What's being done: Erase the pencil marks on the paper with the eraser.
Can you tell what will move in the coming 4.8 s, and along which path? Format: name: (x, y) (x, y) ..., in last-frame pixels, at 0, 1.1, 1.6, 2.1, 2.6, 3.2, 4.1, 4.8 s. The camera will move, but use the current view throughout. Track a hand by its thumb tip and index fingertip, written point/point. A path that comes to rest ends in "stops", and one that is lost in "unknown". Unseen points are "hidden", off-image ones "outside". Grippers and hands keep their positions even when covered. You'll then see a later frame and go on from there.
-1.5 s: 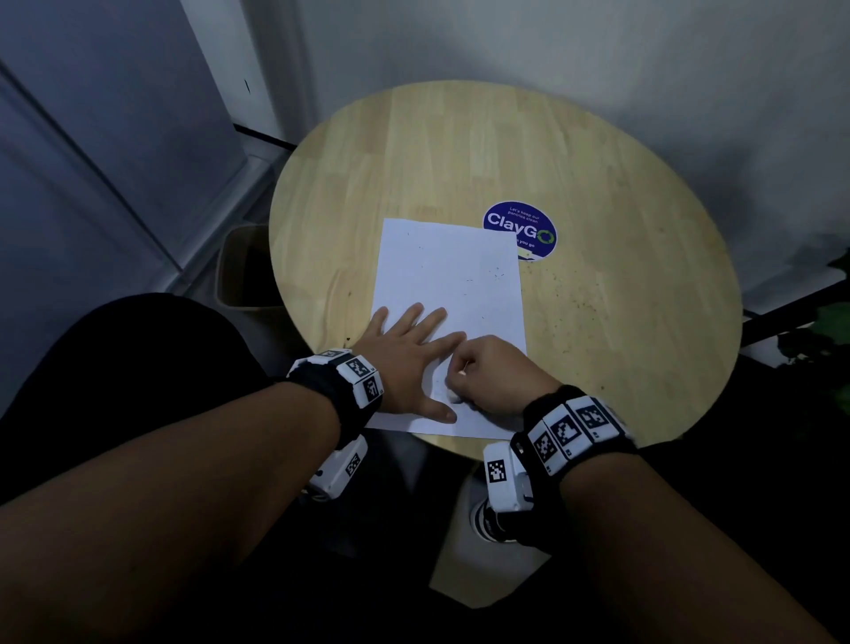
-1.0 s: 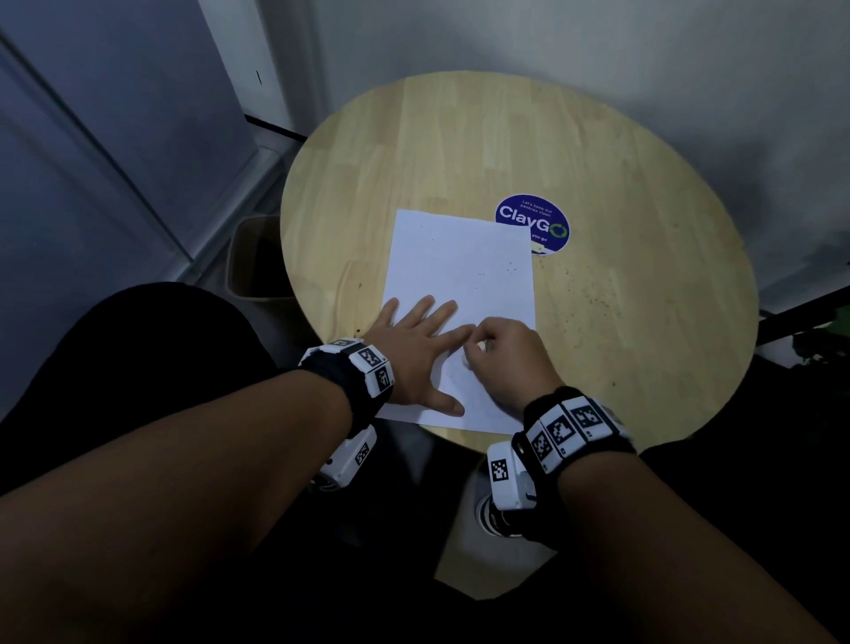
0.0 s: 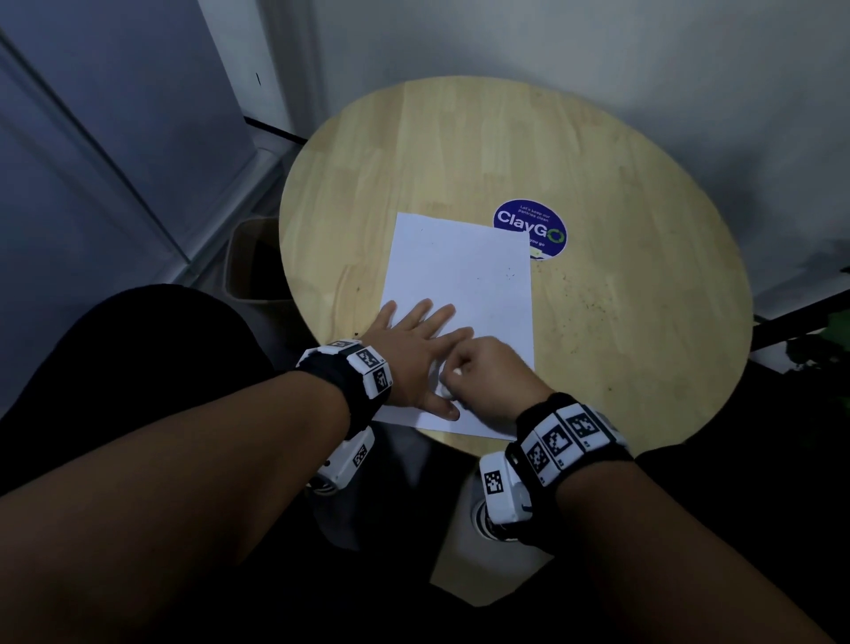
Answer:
small white eraser: (445, 390) (469, 354) (455, 378) (461, 364) (460, 345) (456, 350) (476, 351) (466, 357)
left hand: (458, 414)/(468, 324) (457, 418)/(467, 323) (458, 418)/(468, 323) (456, 419)/(466, 324) (411, 415)/(426, 306) (414, 416)/(426, 305) (456, 400)/(461, 319) (457, 412)/(462, 320)
right hand: (455, 372)/(448, 385) (466, 349)/(459, 364) (461, 364)/(454, 375) (458, 361)/(453, 373) (463, 334)/(458, 345) (457, 345)/(453, 346) (483, 334)/(478, 344) (466, 340)/(463, 353)

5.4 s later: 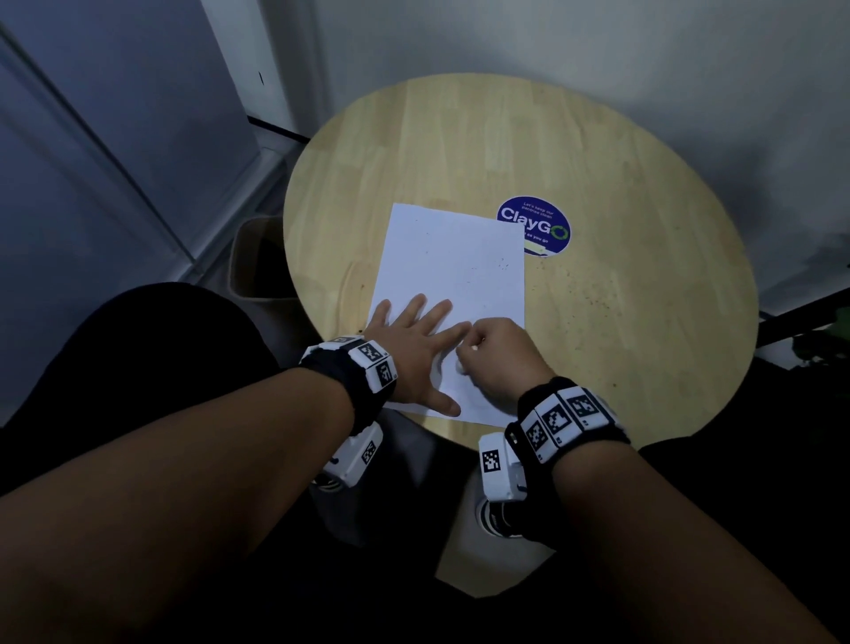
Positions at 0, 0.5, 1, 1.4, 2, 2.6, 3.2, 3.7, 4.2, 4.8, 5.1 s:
small white eraser: (462, 365) (474, 354) (461, 385) (484, 354) (479, 362) (470, 392) (469, 382) (464, 377) (478, 347) (438, 341) (552, 305)
left hand: (460, 411)/(465, 319) (460, 409)/(467, 318) (458, 412)/(466, 320) (458, 412)/(467, 320) (458, 412)/(469, 320) (470, 408)/(469, 320) (468, 408)/(469, 319) (467, 409)/(469, 320) (466, 408)/(468, 318) (397, 401)/(422, 300) (395, 401)/(420, 299)
right hand: (469, 347)/(465, 360) (479, 334)/(474, 347) (467, 367)/(462, 379) (488, 339)/(483, 349) (486, 343)/(479, 354) (477, 371)/(471, 383) (475, 366)/(469, 376) (470, 362)/(463, 374) (470, 338)/(468, 352) (442, 336)/(434, 337) (562, 308)/(552, 302)

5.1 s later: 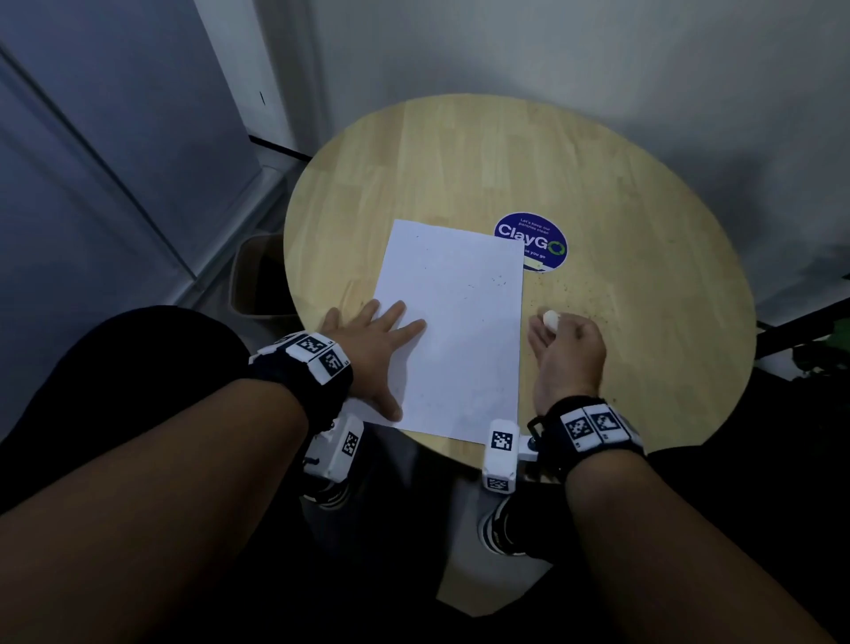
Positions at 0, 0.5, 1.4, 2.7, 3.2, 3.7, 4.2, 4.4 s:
small white eraser: (551, 320) (567, 326) (477, 372) (486, 373) (478, 401) (484, 383) (489, 383) (480, 411)
left hand: (396, 418)/(420, 315) (392, 412)/(418, 314) (483, 431)/(472, 330) (477, 435)/(482, 339) (473, 438)/(481, 341) stops
right hand: (561, 323)/(550, 317) (579, 333)/(563, 328) (481, 354)/(474, 363) (493, 358)/(486, 368) (487, 390)/(481, 399) (492, 372)/(483, 384) (497, 369)/(488, 381) (492, 396)/(483, 407)

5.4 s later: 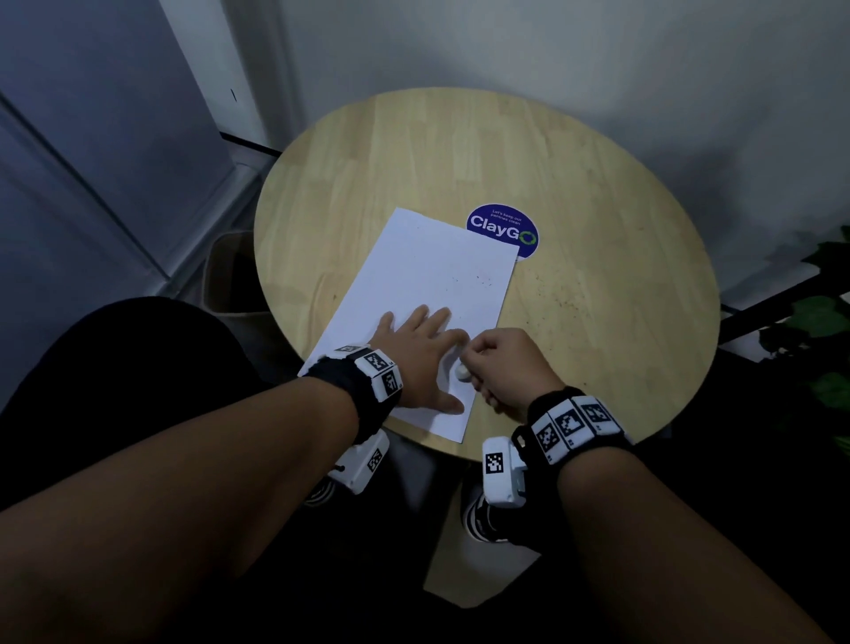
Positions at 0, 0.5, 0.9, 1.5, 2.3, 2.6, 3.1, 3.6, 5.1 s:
small white eraser: (464, 372) (465, 361) (449, 394) (458, 388) (468, 373) (464, 380) (460, 388) (470, 371) (531, 319)
left hand: (464, 406)/(463, 330) (461, 415)/(463, 325) (458, 423)/(462, 325) (457, 424)/(463, 326) (458, 422)/(464, 325) (458, 423)/(464, 325) (454, 423)/(462, 326) (457, 420)/(465, 324) (382, 405)/(393, 307)
right hand: (473, 353)/(466, 368) (468, 346)/(462, 358) (457, 377)/(450, 389) (466, 375)/(459, 384) (474, 358)/(464, 369) (472, 363)/(462, 375) (470, 376)/(460, 386) (478, 353)/(467, 364) (533, 328)/(527, 319)

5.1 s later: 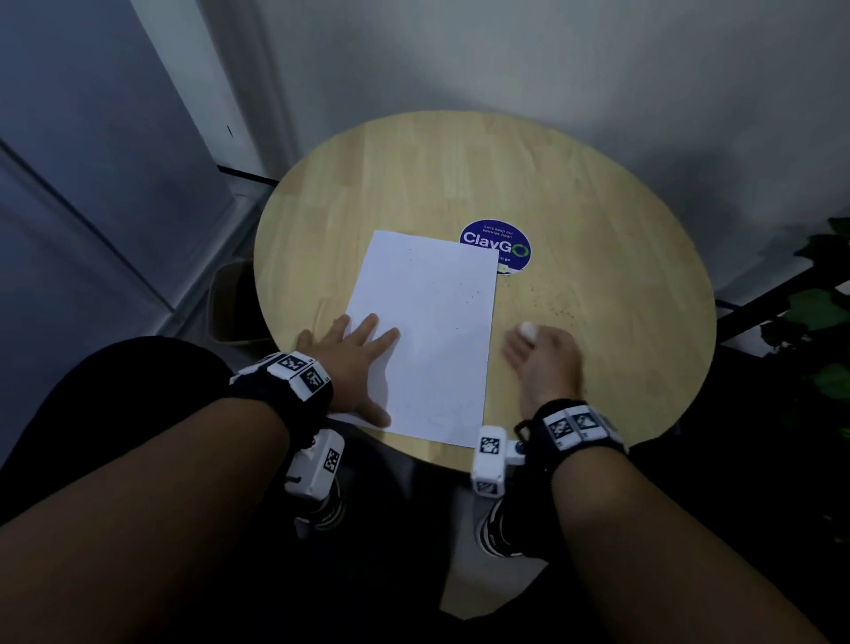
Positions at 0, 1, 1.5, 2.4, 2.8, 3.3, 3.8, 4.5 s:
small white eraser: (529, 331) (524, 330) (487, 380) (477, 386) (489, 369) (480, 379) (468, 401) (466, 381)
left hand: (387, 425)/(393, 327) (390, 424)/(393, 324) (474, 424)/(476, 354) (480, 435)/(474, 349) (478, 412)/(477, 349) (477, 429)/(473, 346) stops
right hand: (532, 339)/(525, 331) (537, 335)/(524, 332) (495, 367)/(489, 375) (477, 380)/(473, 387) (485, 361)/(484, 364) (480, 368)/(477, 374) (472, 387)/(466, 395) (471, 371)/(466, 380)

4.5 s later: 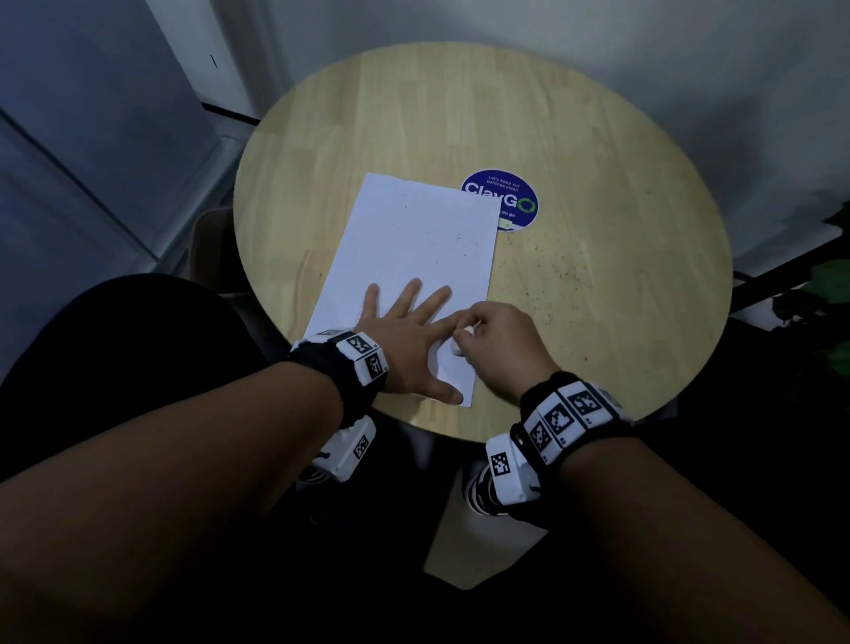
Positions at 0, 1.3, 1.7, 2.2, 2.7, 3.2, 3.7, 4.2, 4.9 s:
small white eraser: (458, 345) (455, 373) (454, 366) (458, 358) (449, 353) (457, 361) (449, 372) (463, 406) (453, 397)
left hand: (465, 398)/(466, 307) (462, 401)/(459, 305) (462, 401)/(460, 304) (462, 401)/(458, 304) (436, 387)/(450, 314) (438, 399)/(450, 315) (438, 399)/(451, 313) (437, 400)/(449, 311) (447, 398)/(463, 324)
right hand: (464, 335)/(459, 344) (463, 362)/(456, 369) (460, 352)/(451, 360) (458, 352)/(453, 361) (456, 340)/(453, 348) (458, 349)/(454, 355) (453, 362)/(447, 367) (467, 393)/(462, 402) (455, 380)/(451, 388)

